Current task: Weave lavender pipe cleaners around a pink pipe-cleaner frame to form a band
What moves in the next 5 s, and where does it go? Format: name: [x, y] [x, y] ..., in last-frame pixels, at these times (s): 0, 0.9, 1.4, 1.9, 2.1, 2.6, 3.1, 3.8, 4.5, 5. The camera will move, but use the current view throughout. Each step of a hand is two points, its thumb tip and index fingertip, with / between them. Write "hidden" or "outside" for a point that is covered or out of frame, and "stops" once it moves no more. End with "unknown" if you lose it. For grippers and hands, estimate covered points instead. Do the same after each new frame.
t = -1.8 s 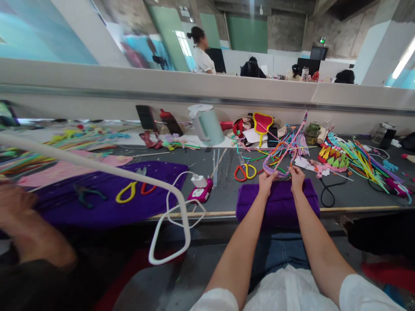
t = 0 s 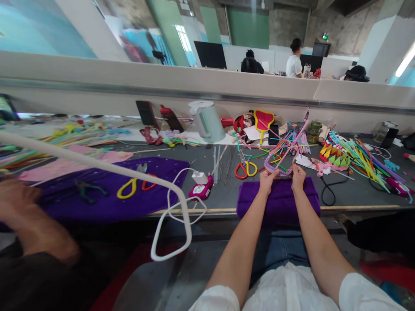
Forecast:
right hand: [295, 164]/[291, 169] [291, 167]/[292, 166] [291, 167]/[290, 168] [291, 166]/[289, 166] [290, 166]/[289, 167] [290, 167]/[290, 169] [294, 165]/[291, 165] [293, 165]/[291, 167] [293, 168]/[293, 169] [285, 168]/[284, 169]

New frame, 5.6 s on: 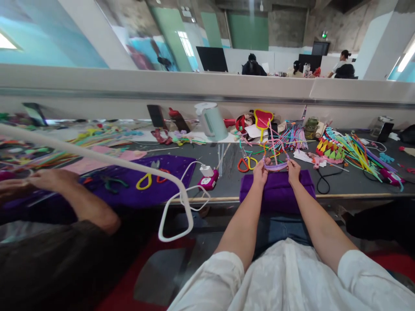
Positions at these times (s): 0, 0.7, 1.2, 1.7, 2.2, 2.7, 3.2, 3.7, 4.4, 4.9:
pink pipe-cleaner frame with lavender woven band: [276, 154] [276, 154] [278, 153] [278, 155] [278, 155] [278, 154] [278, 153] [276, 151] [276, 152] [278, 164]
left hand: [264, 160]/[265, 159] [266, 160]/[266, 158] [267, 160]/[271, 158] [272, 161]/[274, 160] [275, 164]/[276, 161] [276, 164]/[276, 160] [276, 167]/[276, 159] [276, 166]/[275, 159] [273, 163]/[274, 158] unknown
right hand: [289, 161]/[287, 159] [289, 161]/[287, 159] [291, 160]/[288, 159] [285, 162]/[285, 164] [287, 161]/[287, 164] [287, 161]/[288, 163] [290, 159]/[291, 163] [286, 161]/[286, 162] [284, 162]/[285, 164] [299, 156]/[290, 160]

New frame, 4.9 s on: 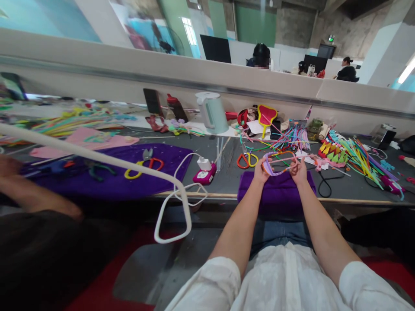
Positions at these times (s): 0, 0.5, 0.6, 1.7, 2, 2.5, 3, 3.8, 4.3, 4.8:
pink pipe-cleaner frame with lavender woven band: [280, 163] [277, 165] [277, 166] [287, 160] [286, 158] [287, 156] [286, 155] [285, 155] [285, 154] [278, 151]
right hand: [302, 156]/[293, 160] [294, 159]/[286, 163] [293, 158]/[284, 165] [295, 159]/[290, 159] [296, 159]/[292, 159] [302, 142]/[298, 146] [301, 137]/[297, 144] [298, 141]/[299, 145] [300, 139]/[300, 143] [295, 152]/[293, 155]

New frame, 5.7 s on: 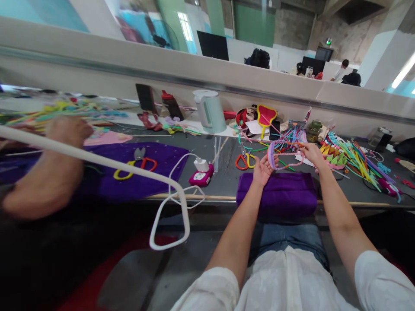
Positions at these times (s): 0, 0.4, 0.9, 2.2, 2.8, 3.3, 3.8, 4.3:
left hand: [258, 156]/[271, 155] [270, 160]/[274, 158] [266, 158]/[268, 156] [270, 160]/[270, 159] [270, 161]/[269, 162] [271, 161]/[270, 163] [278, 166]/[274, 163] [276, 165]/[272, 164]
right hand: [302, 149]/[299, 150] [299, 149]/[295, 147] [287, 164]/[286, 168] [291, 167]/[291, 169] [296, 167]/[295, 168] stops

